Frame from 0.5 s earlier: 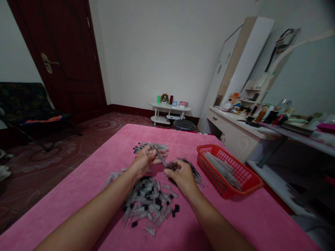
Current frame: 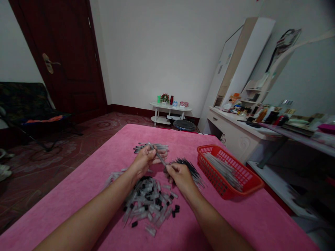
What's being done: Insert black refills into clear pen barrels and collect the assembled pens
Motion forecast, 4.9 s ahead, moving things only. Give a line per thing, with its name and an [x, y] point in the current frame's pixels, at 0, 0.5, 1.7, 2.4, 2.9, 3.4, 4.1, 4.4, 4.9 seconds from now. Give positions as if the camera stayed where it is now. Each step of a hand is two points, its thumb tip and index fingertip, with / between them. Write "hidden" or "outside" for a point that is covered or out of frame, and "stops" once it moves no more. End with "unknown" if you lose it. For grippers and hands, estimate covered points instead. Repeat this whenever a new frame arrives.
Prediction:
clear pen barrel: [160, 156] [159, 157] [153, 152] [209, 150] hidden hidden hidden hidden hidden
clear pen barrel: hidden hidden hidden [158, 161] [159, 165] [169, 164] [158, 161] [155, 154] [160, 157]
left hand: [159, 151]/[157, 149] [159, 151]/[157, 150] [154, 148]/[152, 148] [155, 160]/[157, 160] [152, 164]/[156, 163] [167, 164]/[169, 164] [155, 161]/[155, 165] [154, 147]/[152, 146] [157, 150]/[155, 148]
right hand: [166, 167]/[166, 173] [166, 169]/[167, 173] [186, 174]/[189, 173] [213, 156]/[216, 160] [192, 158]/[192, 158] [176, 164]/[176, 172] [172, 170]/[171, 169] [162, 184]/[160, 177] [168, 166]/[167, 173]

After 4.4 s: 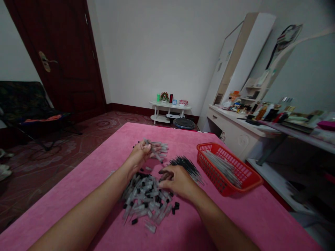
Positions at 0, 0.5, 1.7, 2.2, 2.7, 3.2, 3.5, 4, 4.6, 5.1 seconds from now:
clear pen barrel: [154, 152] [160, 155] [160, 156] [160, 157] [154, 152] [150, 150] [148, 147] [169, 155] hidden hidden
black pen refill: hidden hidden hidden hidden [165, 164] [164, 164] [182, 169] hidden hidden hidden
left hand: [154, 145]/[152, 144] [157, 148]/[154, 147] [158, 149]/[156, 148] [159, 149]/[155, 148] [153, 145]/[151, 146] [148, 142]/[146, 143] [146, 142]/[144, 142] [164, 151]/[164, 152] [153, 161]/[156, 157] [151, 162]/[154, 160]
right hand: [162, 182]/[160, 175] [168, 164]/[167, 171] [166, 167]/[168, 167] [166, 167]/[167, 172] [168, 170]/[170, 171] [172, 172]/[175, 179] [187, 173]/[189, 174] [178, 164]/[178, 167] [200, 157]/[202, 160] [165, 173]/[160, 167]

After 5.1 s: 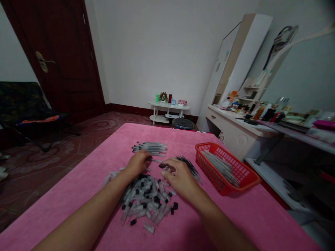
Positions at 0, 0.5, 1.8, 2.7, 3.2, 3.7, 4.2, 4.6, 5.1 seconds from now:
clear pen barrel: [154, 160] [165, 164] [153, 153] [159, 157] [159, 157] [159, 157] [159, 157] [155, 155] [152, 151]
left hand: [150, 162]/[153, 160] [156, 161]/[162, 163] [151, 145]/[149, 145] [156, 149]/[154, 147] [157, 150]/[154, 148] [157, 150]/[154, 148] [158, 150]/[154, 148] [153, 147]/[150, 147] [150, 145]/[149, 146]
right hand: [164, 173]/[159, 167] [170, 167]/[169, 161] [162, 170]/[160, 174] [167, 163]/[166, 171] [166, 167]/[167, 168] [168, 163]/[167, 170] [165, 168]/[167, 168] [165, 173]/[167, 174] [169, 173]/[171, 180]

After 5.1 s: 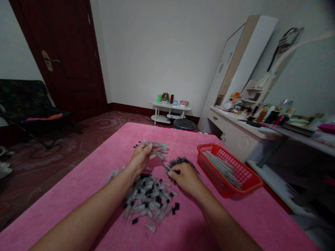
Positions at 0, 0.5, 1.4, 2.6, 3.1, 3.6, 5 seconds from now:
clear pen barrel: [154, 151] [162, 156] [213, 158] hidden hidden hidden hidden
clear pen barrel: hidden hidden [155, 157] [169, 163] [164, 167] [165, 166] [160, 156]
black pen refill: [165, 165] [178, 170] hidden hidden hidden hidden hidden
left hand: [153, 145]/[152, 145] [159, 149]/[156, 149] [151, 160]/[154, 159] [164, 166]/[169, 165] [166, 165]/[159, 172] [162, 163]/[156, 170] [160, 149]/[157, 148]
right hand: [171, 173]/[173, 181] [180, 173]/[183, 169] [210, 154]/[213, 155] [170, 165]/[173, 175] [171, 170]/[170, 172] [175, 168]/[175, 172] [175, 164]/[174, 171]

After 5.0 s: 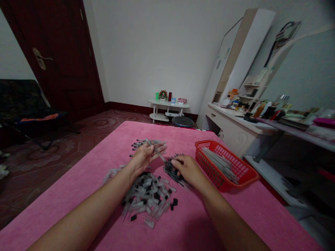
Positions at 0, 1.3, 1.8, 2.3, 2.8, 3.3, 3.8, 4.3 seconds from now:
clear pen barrel: [158, 153] [161, 155] [160, 154] [160, 155] [153, 151] [148, 145] [167, 156] [222, 158]
left hand: [157, 147]/[155, 145] [158, 147]/[154, 146] [158, 147]/[153, 146] [159, 147]/[154, 146] [151, 145]/[149, 145] [149, 142]/[147, 142] [164, 151]/[164, 151] [147, 159]/[150, 158]
right hand: [173, 161]/[172, 168] [168, 160]/[169, 170] [166, 163]/[168, 165] [167, 163]/[167, 169] [166, 180]/[167, 177] [188, 171]/[190, 171] [177, 163]/[176, 163] [224, 157]/[227, 160]

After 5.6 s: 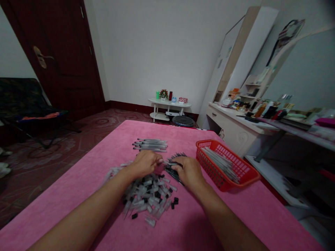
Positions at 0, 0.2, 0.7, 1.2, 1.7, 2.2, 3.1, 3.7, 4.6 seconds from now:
clear pen barrel: [161, 162] [149, 145] [160, 151] [161, 153] [160, 153] [161, 153] [160, 154] [153, 151] [152, 149]
left hand: [155, 163]/[155, 166] [152, 143]/[152, 149] [157, 146]/[154, 144] [158, 147]/[155, 145] [158, 147]/[155, 145] [158, 147]/[154, 145] [159, 148]/[156, 147] [150, 144]/[148, 144] [147, 143]/[147, 143]
right hand: [173, 166]/[170, 165] [173, 168]/[171, 165] [170, 159]/[169, 170] [171, 162]/[170, 167] [169, 162]/[170, 166] [171, 161]/[171, 167] [169, 163]/[168, 170] [162, 178]/[165, 180] [192, 169]/[193, 167]

